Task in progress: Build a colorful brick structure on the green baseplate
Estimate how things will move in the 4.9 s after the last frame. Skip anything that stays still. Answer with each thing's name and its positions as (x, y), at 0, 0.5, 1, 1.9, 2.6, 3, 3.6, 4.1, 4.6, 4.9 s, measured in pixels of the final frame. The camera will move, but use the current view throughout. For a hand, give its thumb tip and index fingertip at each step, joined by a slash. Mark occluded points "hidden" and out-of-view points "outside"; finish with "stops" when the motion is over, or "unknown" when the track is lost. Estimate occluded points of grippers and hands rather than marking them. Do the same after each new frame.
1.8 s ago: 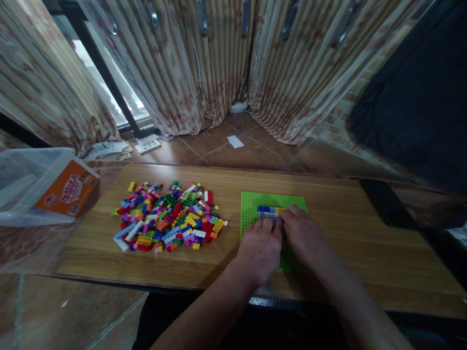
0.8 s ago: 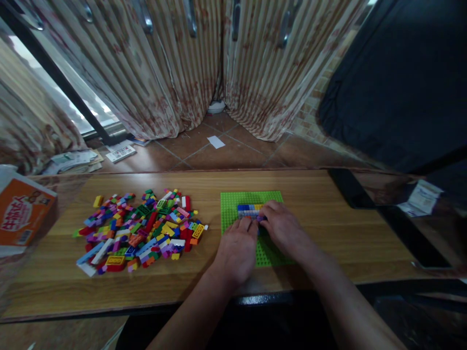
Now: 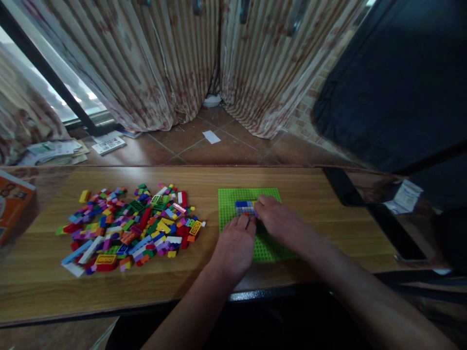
small yellow rectangular brick: (171, 254) (171, 254) (171, 254) (171, 254) (171, 254) (171, 254) (171, 254) (171, 259) (176, 257) (192, 240)
left hand: (249, 235)/(256, 222) (249, 233)/(255, 221) (247, 235)/(254, 221) (178, 192)/(178, 182) (112, 191)/(120, 185) (111, 193)/(118, 186) (88, 196)/(97, 188) (89, 195)/(94, 187) (114, 193)/(116, 185) (134, 193)/(137, 185)
right hand: (260, 212)/(255, 218) (262, 214)/(262, 212) (256, 210)/(260, 212) (275, 194)/(274, 204) (198, 250)/(191, 245) (191, 246)/(186, 252) (181, 251)/(175, 255) (172, 261)/(170, 263) (175, 259)/(174, 263) (195, 242)/(190, 246)

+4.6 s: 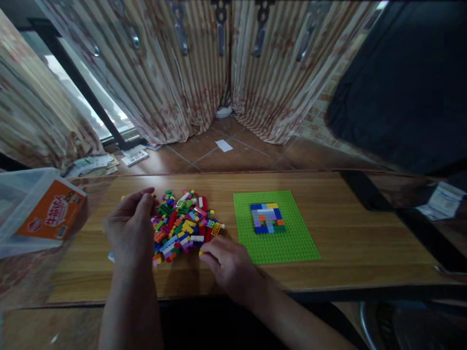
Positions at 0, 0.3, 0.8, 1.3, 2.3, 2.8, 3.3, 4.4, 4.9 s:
small yellow rectangular brick: (201, 254) (215, 239) (219, 238) (221, 234) stops
tiny lime green brick: hidden hidden hidden hidden (232, 219) (268, 218) hidden hidden hidden
left hand: (154, 196)/(155, 190) (169, 196)/(170, 190) (184, 214)/(189, 210) (186, 217)/(195, 209) (185, 212)/(188, 207) (239, 222)/(248, 220) (254, 234)/(260, 225) stops
right hand: (202, 255)/(200, 259) (218, 241)/(213, 244) (222, 238)/(218, 242) (227, 235)/(221, 235) (232, 223)/(229, 217) (270, 219)/(264, 217) (267, 223)/(259, 223) (266, 220)/(262, 223) (265, 219)/(262, 222)

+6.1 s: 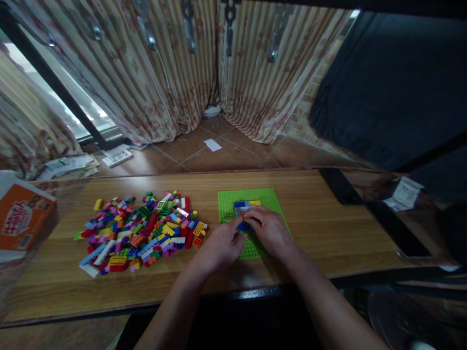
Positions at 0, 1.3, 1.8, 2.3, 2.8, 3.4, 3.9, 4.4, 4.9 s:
small yellow rectangular brick: (203, 234) (203, 234) (203, 234) (203, 234) (204, 234) (205, 234) (216, 223) (224, 218) (245, 214)
left hand: (244, 235)/(249, 228) (242, 233)/(247, 221) (242, 234)/(245, 220) (242, 240)/(242, 223) (216, 219)/(221, 208) (176, 205)/(182, 198) (211, 218)/(215, 219) (229, 220)/(227, 222) (232, 224)/(234, 221)
right hand: (247, 219)/(242, 221) (248, 217)/(244, 223) (250, 218)/(245, 219) (248, 218)/(245, 218) (240, 219)/(237, 219) (203, 236)/(202, 238) (216, 225)/(214, 224) (227, 220)/(220, 218) (248, 213)/(241, 214)

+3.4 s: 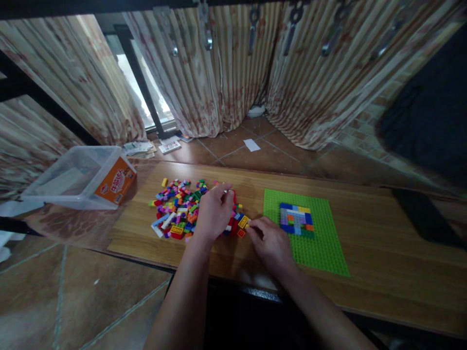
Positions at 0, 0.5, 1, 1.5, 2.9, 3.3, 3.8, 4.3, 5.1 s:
small yellow rectangular brick: (247, 227) (264, 218) (273, 216) (290, 218) hidden (282, 226) stops
left hand: (232, 194)/(235, 189) (267, 212)/(267, 214) (286, 219)/(279, 221) (281, 223)/(281, 221) (285, 234)/(292, 223) (286, 237)/(290, 224) (286, 235)/(289, 222) (262, 208)/(265, 200) (234, 193)/(235, 190)
right hand: (248, 228)/(246, 229) (269, 220)/(265, 219) (281, 218)/(274, 215) (298, 217)/(289, 217) (315, 211)/(309, 211) (322, 209)/(315, 210) (317, 210)/(312, 207) (308, 214)/(305, 206) (284, 222)/(279, 215)

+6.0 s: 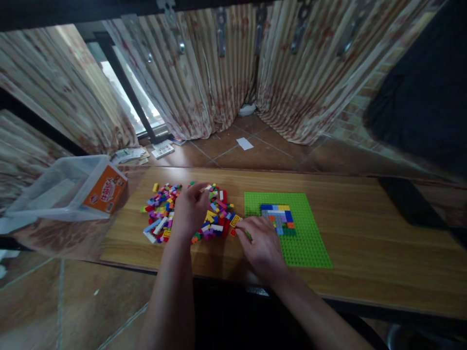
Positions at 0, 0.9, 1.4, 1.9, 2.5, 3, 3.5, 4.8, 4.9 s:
light blue square brick: (230, 216) (228, 215) (227, 215) (227, 216) (240, 215) (288, 212) (283, 221) (282, 217) (281, 217)
left hand: (209, 192)/(209, 186) (200, 202)/(204, 200) (201, 201)/(204, 197) (206, 201)/(207, 197) (229, 203)/(230, 200) (242, 208)/(245, 203) (256, 212)/(259, 209) (258, 217)/(264, 215) (258, 217)/(264, 214)
right hand: (238, 229)/(234, 231) (228, 217)/(226, 217) (227, 217)/(223, 213) (232, 222)/(224, 212) (241, 220)/(233, 213) (289, 215)/(282, 209) (288, 225)/(279, 219) (287, 225)/(276, 206) (286, 224)/(276, 206)

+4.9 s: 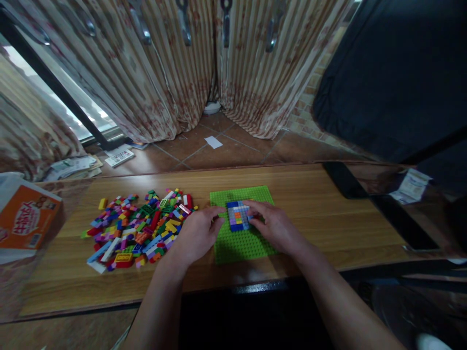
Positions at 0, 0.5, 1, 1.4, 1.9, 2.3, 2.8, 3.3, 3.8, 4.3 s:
light blue square brick: (247, 214) (246, 215) (209, 230) (203, 236) (203, 236) (203, 236) (203, 236) hidden hidden hidden
tiny yellow brick: (196, 207) (196, 207) (196, 207) (196, 207) (196, 207) (194, 207) (214, 201) (255, 211) hidden hidden
left hand: (222, 219)/(229, 215) (216, 217)/(223, 212) (169, 208)/(174, 202) (156, 212)/(163, 208) (147, 212)/(156, 208) (146, 213)/(149, 205) (158, 211)/(162, 205) (227, 221)/(233, 217) (232, 223)/(235, 221) (231, 223)/(234, 222)
right hand: (252, 220)/(240, 204) (249, 219)/(240, 210) (209, 234)/(200, 227) (203, 232)/(198, 229) (203, 213)/(197, 210) (195, 209)/(191, 211) (215, 202)/(209, 203) (256, 211)/(250, 211) (249, 216)/(244, 219) (248, 217)/(245, 219)

